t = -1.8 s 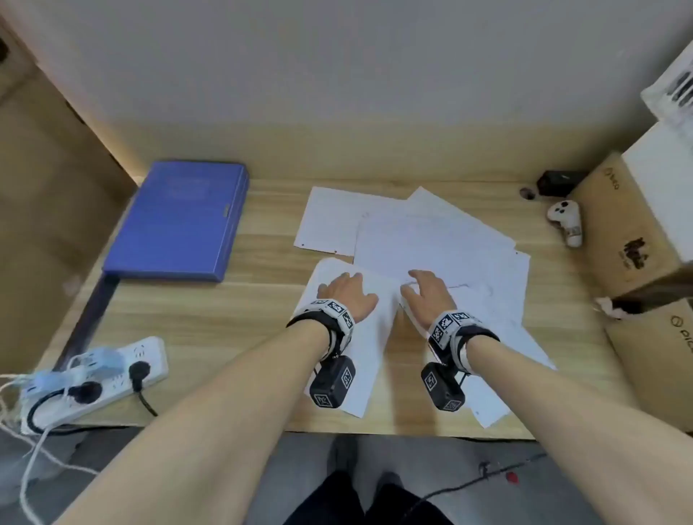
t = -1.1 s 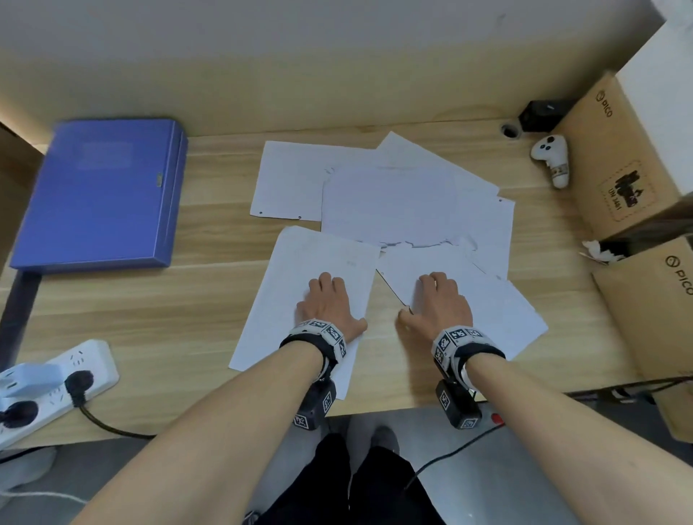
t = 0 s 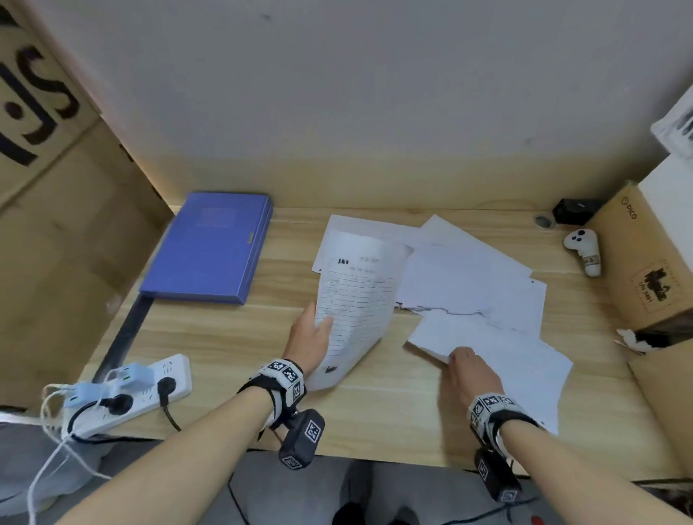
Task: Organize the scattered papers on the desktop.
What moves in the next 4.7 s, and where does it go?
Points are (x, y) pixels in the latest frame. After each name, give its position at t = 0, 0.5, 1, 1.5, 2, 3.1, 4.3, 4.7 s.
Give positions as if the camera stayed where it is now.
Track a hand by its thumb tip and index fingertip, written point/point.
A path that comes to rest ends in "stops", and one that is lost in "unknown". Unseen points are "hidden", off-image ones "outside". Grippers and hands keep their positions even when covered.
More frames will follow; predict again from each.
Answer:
white sheet with printed table: (355, 306) (344, 361) (339, 373) stops
white sheet with line diagram: (498, 363) (488, 358) (489, 358) (505, 299) (477, 222) (486, 253) hidden hidden
torn-edged white sheet: (446, 278) (446, 278) (446, 278) (446, 248) (447, 179) (402, 224) hidden hidden
hole-punched white sheet with text: (357, 229) (357, 229) (357, 229) (357, 229) (357, 229) (343, 232) (352, 319) (342, 338)
white sheet with printed map: (520, 303) (520, 303) (520, 303) (520, 303) (520, 303) (527, 296) (451, 254) (412, 292)
left hand: (329, 316)/(335, 301) (309, 356)/(309, 340) (395, 314)/(413, 287) (405, 285)/(409, 290) (376, 219)/(390, 217) (375, 265)/(379, 269) (328, 304)/(322, 300) (328, 328)/(322, 333)
right hand: (459, 367)/(454, 363) (448, 374)/(449, 362) (463, 372)/(456, 364) (514, 316)/(491, 295) (487, 241)/(465, 232) (469, 289)/(466, 293) (475, 229)/(477, 239) (446, 258)/(449, 265)

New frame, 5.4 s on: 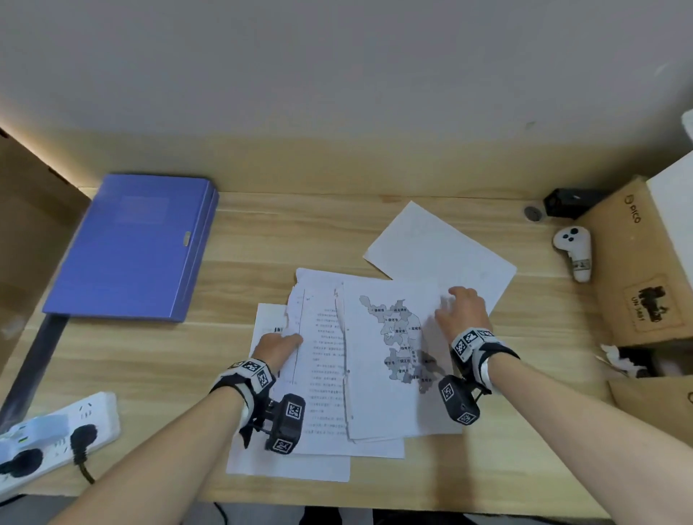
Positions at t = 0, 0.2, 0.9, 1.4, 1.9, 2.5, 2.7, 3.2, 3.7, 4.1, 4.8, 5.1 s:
white paper with printed table (top of the stack): (439, 255) (439, 255) (476, 240) (484, 233) (493, 190) (410, 355) (420, 367) (478, 362) (443, 356) (446, 355) (448, 352) (442, 349)
hole-punched white sheet with text: (321, 363) (302, 309) stops
white sheet with printed map: (398, 357) (398, 357) (419, 357) (434, 346) (453, 382) (453, 382) (453, 382) (453, 382) (453, 382) (453, 382) (453, 271) (418, 271)
left hand: (303, 337)/(296, 348) (295, 320)/(278, 301) (360, 345)/(353, 352) (387, 320)/(391, 301) (361, 293)/(363, 283) (335, 335)/(335, 327) (329, 325)/(336, 332) (396, 283)/(396, 261) (346, 341)/(341, 337) (351, 345)/(340, 332) (316, 330)/(326, 331) (333, 346)/(317, 353)
right hand: (442, 309)/(451, 292) (444, 322)/(452, 298) (467, 275)/(472, 271) (486, 275)/(494, 269) (466, 251)/(466, 249) (453, 329)/(440, 326) (473, 327)/(442, 324) (445, 318)/(455, 324) (440, 342)/(455, 337) (470, 339)/(477, 349) (483, 320)/(487, 319) (473, 312)/(481, 318)

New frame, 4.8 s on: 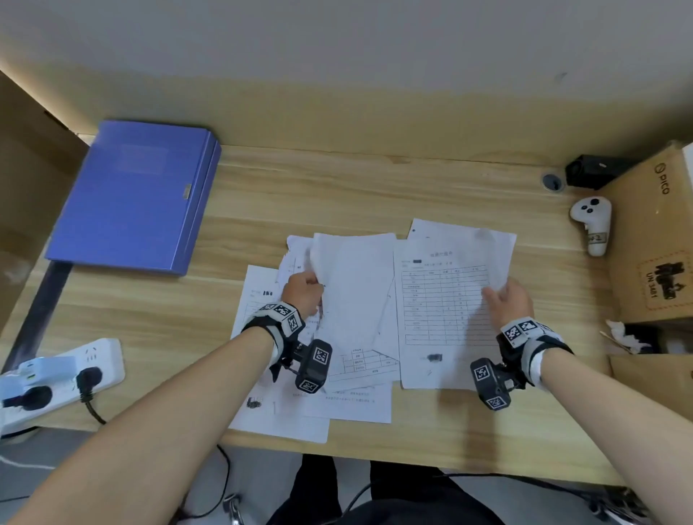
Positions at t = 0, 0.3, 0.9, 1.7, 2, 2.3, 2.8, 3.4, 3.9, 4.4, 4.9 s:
white paper with printed table (top of the stack): (447, 314) (439, 309) (419, 308) (409, 336) (394, 349) (377, 346) (360, 331) (384, 315) (395, 308) (377, 329) (354, 327)
white sheet with line diagram: (355, 308) (349, 305) (340, 293) (318, 340) hidden hidden hidden hidden hidden hidden hidden
hole-punched white sheet with text: (298, 260) (298, 260) (298, 260) (298, 260) (298, 260) (298, 260) (322, 370) (304, 320) (305, 318) (283, 336) (316, 304)
white sheet with printed map: (460, 231) (423, 227) hidden hidden hidden hidden hidden hidden hidden hidden hidden
left hand: (316, 291)/(326, 292) (333, 307)/(316, 313) (319, 315)/(318, 319) (356, 269)/(354, 272) (337, 276)/(349, 280) (337, 273)/(325, 285) (296, 285)/(290, 285) (284, 321)/(280, 320) (276, 323)/(281, 321) (273, 278)/(279, 276) (299, 277)/(302, 284)
right hand: (487, 289)/(492, 289) (478, 280)/(486, 286) (458, 296)/(458, 286) (426, 288)/(415, 283) (406, 299)/(405, 304) (382, 300)/(375, 299) (388, 290)/(396, 293) (410, 298)/(418, 298) (421, 291)/(432, 283) (408, 306)/(415, 306) (367, 316)/(362, 320)

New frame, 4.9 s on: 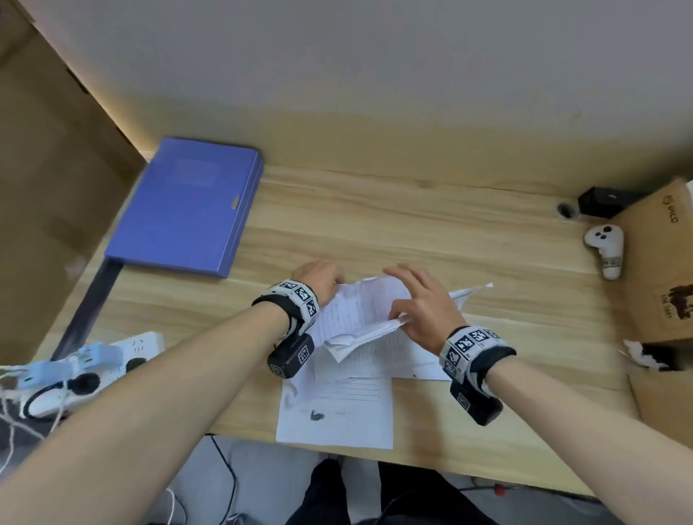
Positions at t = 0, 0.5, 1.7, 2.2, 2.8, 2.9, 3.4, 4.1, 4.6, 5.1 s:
white paper with printed table (top of the stack): (390, 330) (376, 358) (373, 322) (432, 251) (420, 291) (422, 291) (424, 272) (413, 287) (404, 276) (400, 290)
left hand: (338, 283)/(339, 290) (320, 280)/(324, 264) (333, 327)/(332, 318) (381, 259)/(377, 238) (394, 281)/(390, 258) (401, 283)/(392, 260) (395, 265)/(389, 244) (389, 273)/(380, 265) (372, 253)/(368, 243) (374, 287)/(371, 261)
right hand: (402, 320)/(398, 323) (381, 316)/(387, 312) (397, 325)/(405, 315) (475, 251)/(478, 240) (453, 283)/(466, 262) (455, 281)/(466, 259) (461, 268)/(470, 253) (497, 238)/(482, 233) (460, 256)/(464, 243) (428, 294)/(441, 269)

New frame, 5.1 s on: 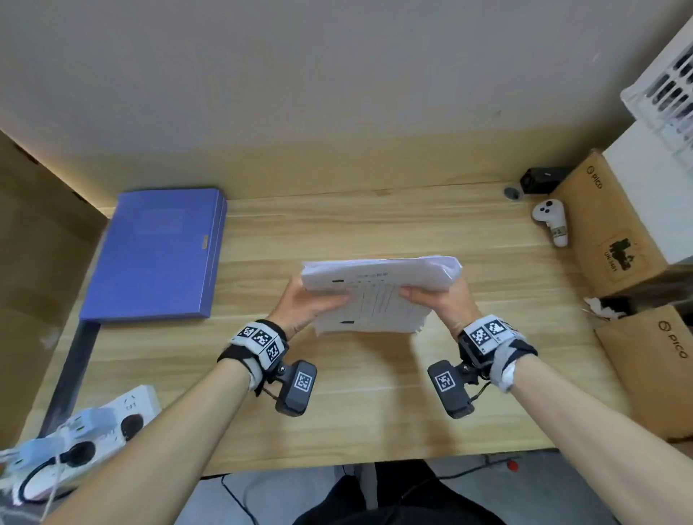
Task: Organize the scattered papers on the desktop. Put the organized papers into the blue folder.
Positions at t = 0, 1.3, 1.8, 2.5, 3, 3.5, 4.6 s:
blue box folder: (153, 253) (153, 253) (153, 253) (167, 255) (179, 253) (274, 272) (306, 284)
white paper with printed table (top of the stack): (376, 294) (414, 307) (417, 302) (418, 293) stops
left hand: (350, 297)/(343, 273) (377, 286)/(373, 289) (312, 246)/(311, 240) (133, 258)/(107, 246) (125, 257)/(116, 252) (225, 279)/(221, 271) (355, 301)/(332, 309)
right hand: (400, 293)/(408, 268) (441, 274)/(447, 260) (394, 257)/(404, 236) (223, 259)/(229, 248) (210, 274)/(212, 243) (305, 298)/(313, 265) (395, 305)/(386, 295)

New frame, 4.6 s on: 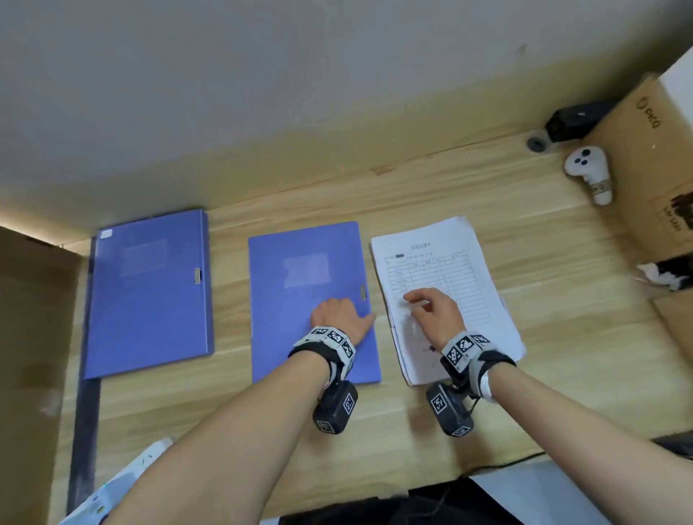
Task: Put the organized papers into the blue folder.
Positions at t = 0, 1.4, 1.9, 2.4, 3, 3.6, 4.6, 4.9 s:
blue box folder: (312, 301) (273, 312) (274, 314) (282, 297) (248, 299) stops
white paper with printed table (top of the stack): (444, 294) (444, 294) (444, 294) (444, 294) (444, 294) (444, 299) (348, 260) (294, 288)
left hand: (371, 313)/(346, 326) (154, 344)/(131, 274) (217, 360)/(210, 320) (231, 346)/(227, 306) (344, 297)/(350, 285) (419, 315)/(414, 316) (307, 284)/(308, 283) (258, 321)/(259, 314)
right hand: (417, 310)/(405, 300) (344, 340)/(343, 316) (342, 365)/(343, 306) (353, 328)/(352, 289) (457, 285)/(457, 266) (475, 288)/(488, 276) (384, 257)/(390, 241) (326, 280)/(331, 270)

